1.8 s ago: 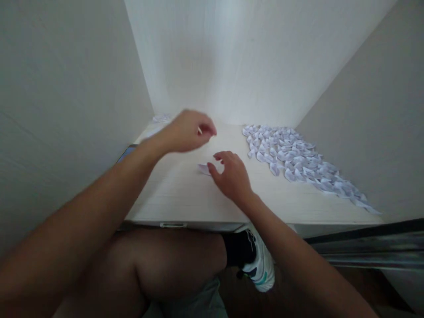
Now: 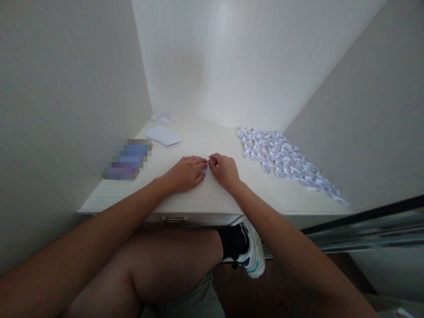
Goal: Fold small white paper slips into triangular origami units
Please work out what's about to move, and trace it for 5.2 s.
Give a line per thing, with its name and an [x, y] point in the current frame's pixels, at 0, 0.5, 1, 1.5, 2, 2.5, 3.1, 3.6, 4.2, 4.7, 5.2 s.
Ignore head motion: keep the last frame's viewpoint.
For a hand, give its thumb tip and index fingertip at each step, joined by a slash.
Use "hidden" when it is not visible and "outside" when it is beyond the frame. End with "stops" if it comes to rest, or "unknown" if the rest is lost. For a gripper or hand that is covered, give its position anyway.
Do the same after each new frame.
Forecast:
small folded white paper: [207, 166] [208, 168] [206, 169] [206, 169] [206, 171] [209, 173] [209, 173] [217, 160] [196, 156] [200, 156] [202, 159]
left hand: [204, 172]/[208, 167] [203, 172]/[208, 164] [203, 175]/[207, 164] [203, 175]/[209, 164] [205, 175]/[209, 164] [204, 175]/[209, 166] [206, 169]/[203, 167] [219, 167]/[210, 164] [202, 160]/[199, 149] [206, 159]/[199, 153] [205, 163]/[205, 156]
right hand: [210, 161]/[208, 158] [211, 167]/[205, 166] [210, 167]/[204, 167] [211, 168]/[204, 168] [207, 171]/[202, 161] [211, 184]/[211, 171] [205, 181]/[209, 173] [215, 167]/[221, 157] [201, 158]/[195, 151] [202, 159]/[201, 155] [206, 158]/[205, 155]

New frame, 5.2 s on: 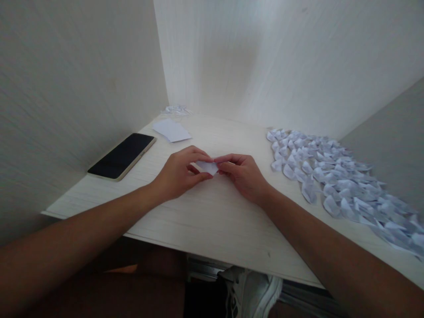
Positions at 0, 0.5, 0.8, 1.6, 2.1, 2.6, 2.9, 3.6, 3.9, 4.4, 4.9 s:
small folded white paper: [208, 167] [210, 164] [209, 161] [215, 166] [214, 168] [214, 173] [216, 172] [215, 157] [214, 154] [215, 156] [215, 158]
left hand: [212, 173]/[214, 162] [211, 164]/[210, 165] [210, 165]/[207, 159] [211, 167]/[206, 154] [208, 156]/[205, 159] [209, 168]/[208, 170] [213, 172]/[211, 169] [213, 163]/[211, 151] [211, 159]/[207, 149] [209, 158]/[205, 149] [213, 163]/[208, 158]
right hand: [215, 165]/[214, 161] [209, 164]/[210, 165] [209, 164]/[216, 162] [209, 166]/[213, 172] [211, 168]/[213, 171] [210, 172]/[213, 176] [212, 171]/[217, 177] [219, 153]/[225, 154] [222, 151]/[225, 151] [224, 150]/[224, 157] [221, 156]/[226, 153]

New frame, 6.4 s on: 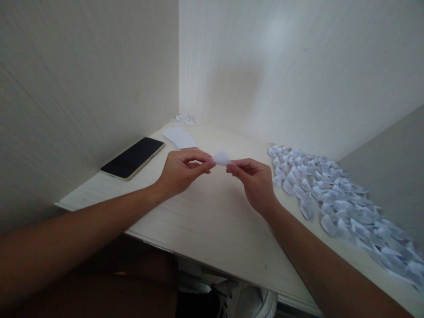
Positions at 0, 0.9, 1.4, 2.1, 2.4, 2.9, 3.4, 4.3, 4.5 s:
small folded white paper: [221, 159] [219, 156] [220, 155] [220, 160] [220, 162] [222, 171] [218, 166] [218, 160] [218, 162]
left hand: [217, 164]/[214, 162] [218, 155]/[200, 156] [218, 157]/[209, 152] [219, 160]/[210, 157] [219, 160]/[213, 163] [220, 168]/[215, 172] [219, 163]/[210, 169] [218, 159]/[211, 163] [218, 159]/[211, 164]
right hand: [226, 165]/[229, 164] [226, 161]/[234, 164] [226, 161]/[232, 158] [225, 163]/[227, 168] [223, 163]/[224, 170] [213, 169]/[218, 183] [215, 168]/[218, 180] [223, 164]/[224, 168] [223, 167]/[222, 173]

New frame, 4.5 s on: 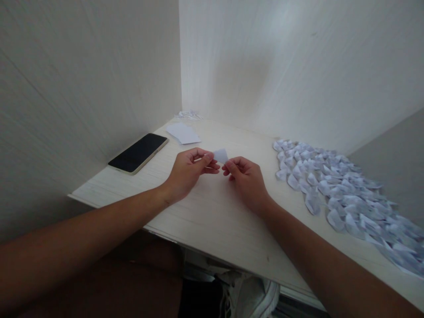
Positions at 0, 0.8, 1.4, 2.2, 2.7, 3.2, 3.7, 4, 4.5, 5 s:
small folded white paper: [221, 156] [219, 157] [221, 159] [217, 156] [225, 159] [227, 155] [236, 157] [227, 161] [222, 163] [226, 162]
left hand: [220, 153]/[213, 159] [218, 158]/[215, 150] [218, 162]/[215, 157] [218, 160]/[212, 151] [226, 163]/[221, 157] [223, 157]/[227, 150] [234, 164]/[237, 161] [232, 170]/[222, 151] [230, 169]/[222, 154] [226, 155]/[223, 158]
right hand: [225, 161]/[225, 168] [224, 162]/[225, 171] [225, 162]/[225, 169] [219, 163]/[218, 154] [228, 161]/[227, 152] [232, 159]/[227, 149] [235, 151]/[235, 156] [226, 157]/[227, 159] [222, 159]/[228, 165] [217, 167]/[226, 166]

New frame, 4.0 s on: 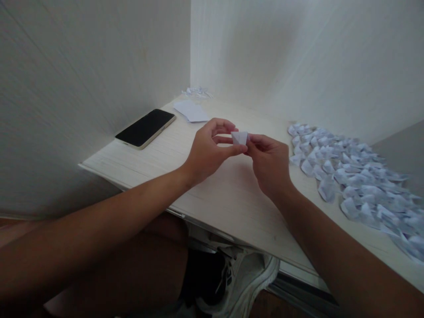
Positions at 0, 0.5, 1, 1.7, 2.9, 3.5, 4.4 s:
left hand: [245, 148]/[235, 128] [242, 148]/[234, 132] [239, 133]/[236, 135] [244, 137]/[235, 145] [237, 146]/[241, 139] [236, 147]/[243, 133] [238, 145]/[245, 132]
right hand: [239, 135]/[239, 138] [235, 136]/[240, 143] [229, 144]/[239, 145] [231, 144]/[239, 141] [241, 134]/[248, 138] stops

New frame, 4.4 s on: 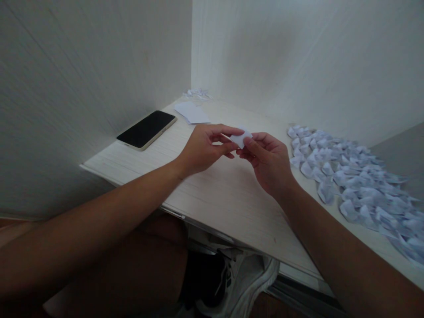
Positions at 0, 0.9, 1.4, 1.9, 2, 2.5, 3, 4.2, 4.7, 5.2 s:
small folded white paper: [241, 139] [241, 139] [240, 136] [240, 136] [240, 136] [239, 140] [239, 138] [238, 142] [236, 144] [233, 150]
left hand: [238, 147]/[245, 134] [239, 147]/[245, 134] [237, 142]/[239, 136] [239, 144]/[238, 135] [240, 144]/[238, 135] [245, 139]/[234, 139] [241, 136]/[233, 136] [238, 138]/[231, 135] [241, 142]/[230, 139] [239, 147]/[228, 145]
right hand: [241, 138]/[247, 140] [242, 137]/[248, 140] [244, 137]/[250, 131] [240, 142]/[245, 138] [240, 142]/[244, 139] [237, 142]/[246, 137] [244, 139]/[245, 140] [239, 139]/[238, 136] [238, 140]/[235, 142] [234, 145]/[233, 158]

